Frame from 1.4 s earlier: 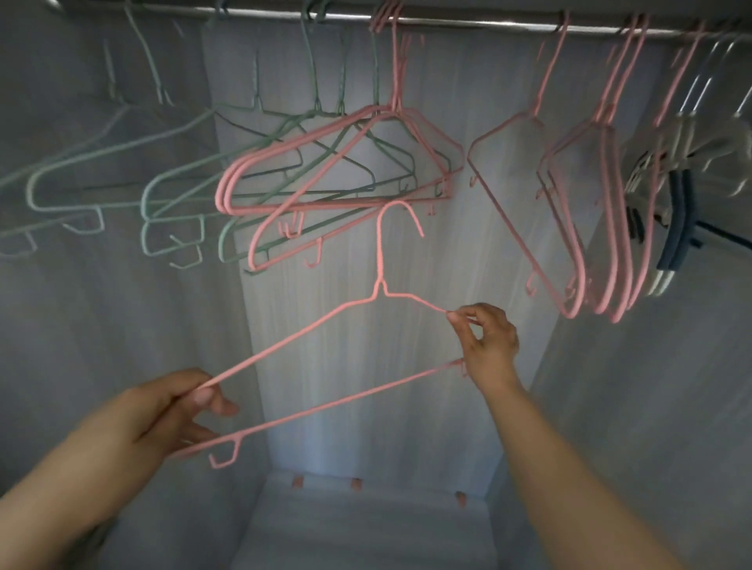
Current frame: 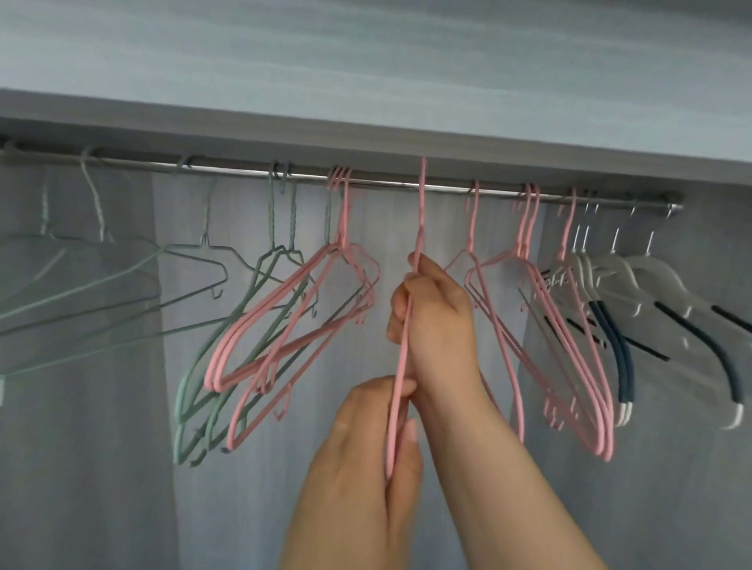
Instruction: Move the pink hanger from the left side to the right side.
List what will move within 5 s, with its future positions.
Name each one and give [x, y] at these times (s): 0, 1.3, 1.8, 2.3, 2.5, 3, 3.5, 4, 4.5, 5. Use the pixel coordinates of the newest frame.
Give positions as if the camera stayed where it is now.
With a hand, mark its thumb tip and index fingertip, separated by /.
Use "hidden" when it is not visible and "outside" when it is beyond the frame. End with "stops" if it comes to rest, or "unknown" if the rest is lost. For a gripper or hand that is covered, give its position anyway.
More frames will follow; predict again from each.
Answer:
pink hanger: [405, 341] [362, 321] [404, 333] stops
pink hanger: [300, 317] [300, 317] [300, 317] [280, 296] [289, 299] [235, 288] [240, 283] [275, 368] [281, 461] outside
pink hanger: [291, 317] [291, 317] [291, 317] [256, 295] [274, 296] [212, 286] [119, 317] stops
left hand: [417, 408]/[434, 394] [296, 438]/[311, 360] [250, 380]/[236, 309] [217, 297]/[232, 298] [244, 292]/[253, 265] [162, 331]/[182, 306] [154, 320]/[186, 296] [196, 342]/[217, 301] [221, 530]/[241, 550] outside
right hand: [407, 286]/[388, 270] [361, 308]/[368, 286] [316, 302]/[328, 262] [253, 351]/[229, 306] [267, 298]/[235, 314] [199, 290]/[186, 288] [243, 258]/[222, 266] [248, 341]/[238, 346] [238, 454]/[247, 432] [414, 555]/[431, 491]

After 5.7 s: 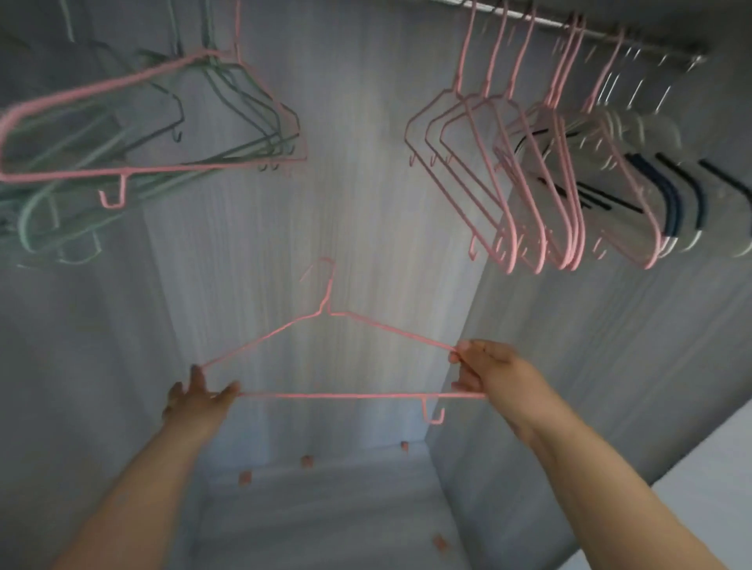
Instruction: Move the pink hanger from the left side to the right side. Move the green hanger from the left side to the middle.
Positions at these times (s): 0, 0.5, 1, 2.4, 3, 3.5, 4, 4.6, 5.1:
pink hanger: [329, 358] [375, 229] [383, 135] [403, 168] stops
pink hanger: [165, 123] [165, 123] [165, 123] [307, 196] [317, 363] [266, 349] [295, 190] [338, 168] [330, 159]
green wire hanger: hidden hidden hidden hidden hidden hidden hidden [135, 126] [162, 137]
left hand: [235, 383]/[195, 367] [319, 314]/[313, 251] [320, 255]/[334, 217] [333, 301]/[364, 257] [182, 384]/[197, 393] [109, 414]/[131, 427] [300, 316]/[287, 239] [245, 235]/[241, 177] [70, 240]/[41, 177]
right hand: [458, 344]/[451, 366] [430, 312]/[409, 266] [419, 167]/[394, 154] [340, 223]/[333, 222] [448, 333]/[428, 335] [366, 335]/[371, 312] [300, 174]/[282, 163] [325, 149]/[352, 136] [81, 141]/[138, 129]

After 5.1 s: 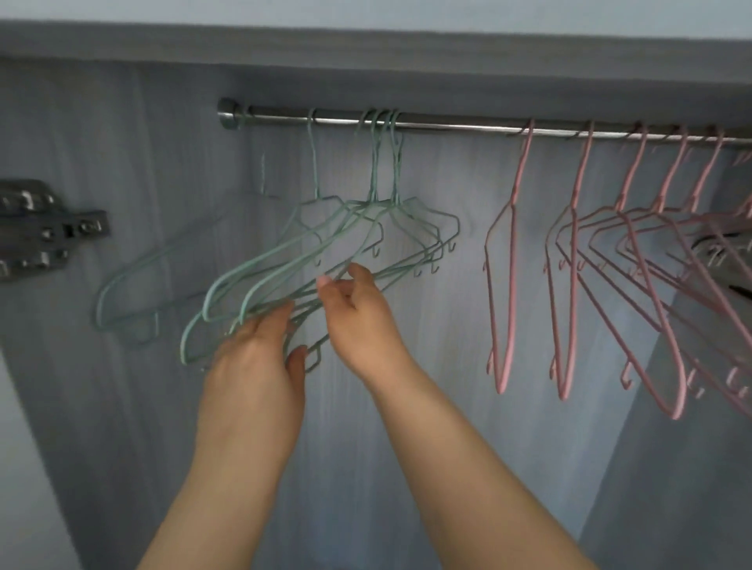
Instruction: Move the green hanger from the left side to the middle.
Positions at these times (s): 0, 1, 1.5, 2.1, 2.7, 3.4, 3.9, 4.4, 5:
green wire hanger: [341, 264] [347, 270] [400, 224] [384, 429] [389, 559] [416, 467] [403, 305] [401, 289] [432, 295]
green wire hanger: [370, 270] [438, 282] [476, 291] stops
left hand: [301, 352]/[292, 303] [290, 308]/[295, 294] [357, 172]/[362, 194] [349, 390]/[343, 413] [219, 527]/[232, 560] outside [399, 494]/[406, 396] [394, 380]/[402, 370] [352, 332]/[317, 261]
right hand: [318, 276]/[345, 259] [402, 283]/[451, 252] [413, 361]/[412, 297] [432, 477]/[416, 459] [480, 544]/outside [422, 475]/[394, 450] [410, 283]/[388, 257] [400, 267]/[394, 273] [351, 238]/[372, 212]

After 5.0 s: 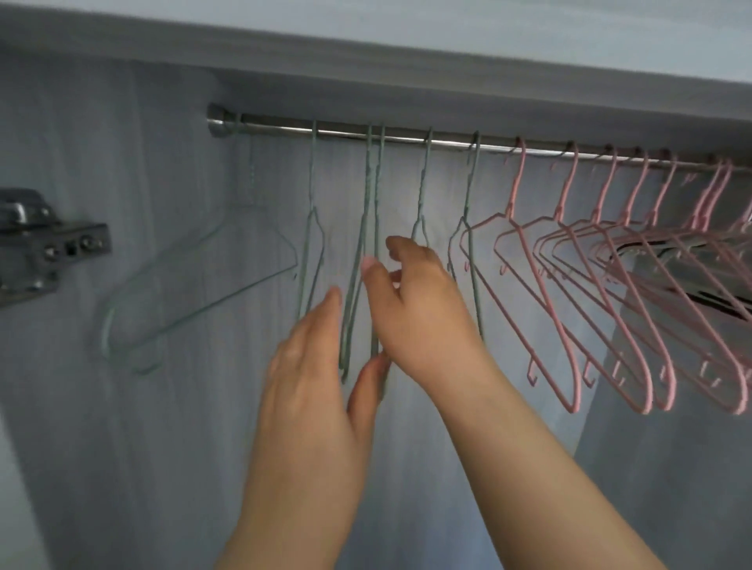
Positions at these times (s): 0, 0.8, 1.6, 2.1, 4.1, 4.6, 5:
green wire hanger: [309, 276] [309, 276] [309, 276] [309, 276] [309, 276] [321, 287] [327, 293]
green wire hanger: [355, 294] [360, 299] [350, 442] outside [353, 291] stops
green wire hanger: [377, 294] [403, 302] stops
left hand: [392, 348]/[349, 276] [358, 309]/[360, 272] [323, 405]/[310, 370] outside [291, 407]/[293, 361] unknown
right hand: [372, 252]/[385, 225] [400, 290]/[395, 297] [446, 545]/[424, 526] outside/[503, 523] [339, 296]/[339, 287] [289, 382]/[303, 293] unknown

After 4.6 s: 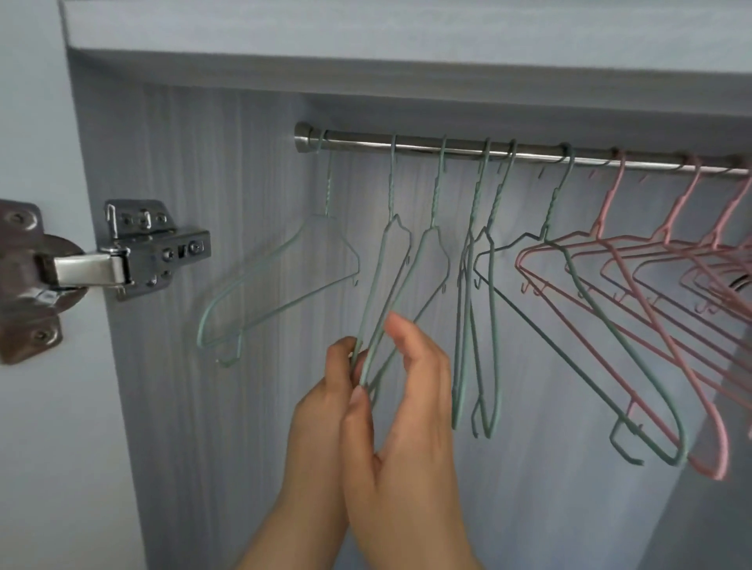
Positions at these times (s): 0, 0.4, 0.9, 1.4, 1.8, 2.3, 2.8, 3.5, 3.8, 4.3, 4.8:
green wire hanger: [288, 282] [288, 282] [303, 277] [335, 243] [338, 359] [414, 516] [441, 565] [314, 443] [290, 340] [299, 273] [276, 283]

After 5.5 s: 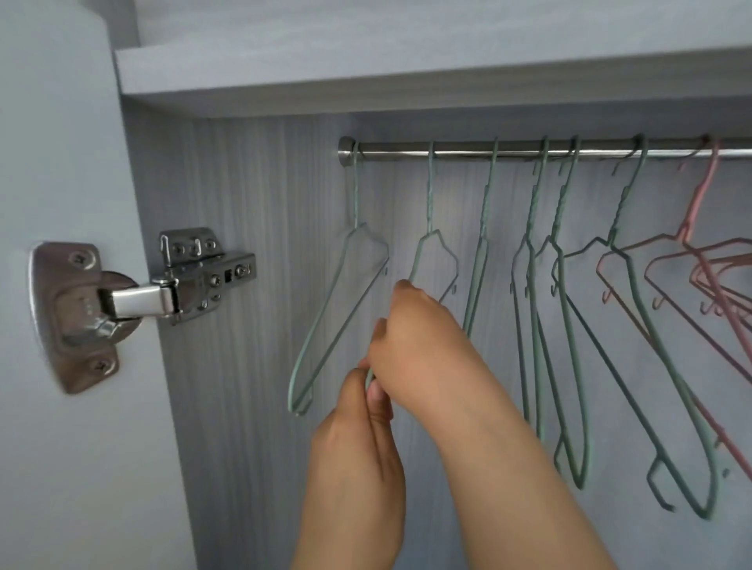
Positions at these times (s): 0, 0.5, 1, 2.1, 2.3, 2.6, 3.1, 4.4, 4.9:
green wire hanger: [414, 300] [381, 296] [363, 313] [352, 306] stops
green wire hanger: [475, 306] [475, 306] [475, 306] [422, 309] [418, 310] [407, 310] [422, 315] stops
green wire hanger: [526, 329] [526, 329] [526, 329] [526, 329] [526, 329] [526, 329] [526, 329] [467, 328] [465, 322]
left hand: [375, 374]/[403, 354] [341, 362]/[356, 350] [338, 384]/[333, 362] [375, 398]/[385, 369] [370, 399]/[384, 368] [364, 394]/[373, 358] [463, 435]/[458, 380] [440, 421]/[459, 434] [509, 464]/[493, 390]
right hand: [383, 321]/[388, 302] [342, 318]/[346, 302] [388, 282]/[410, 243] [398, 306]/[427, 271] [387, 306]/[416, 269] [378, 305]/[404, 271] [495, 276]/[508, 217] [460, 317]/[465, 283] [500, 342]/[552, 290]

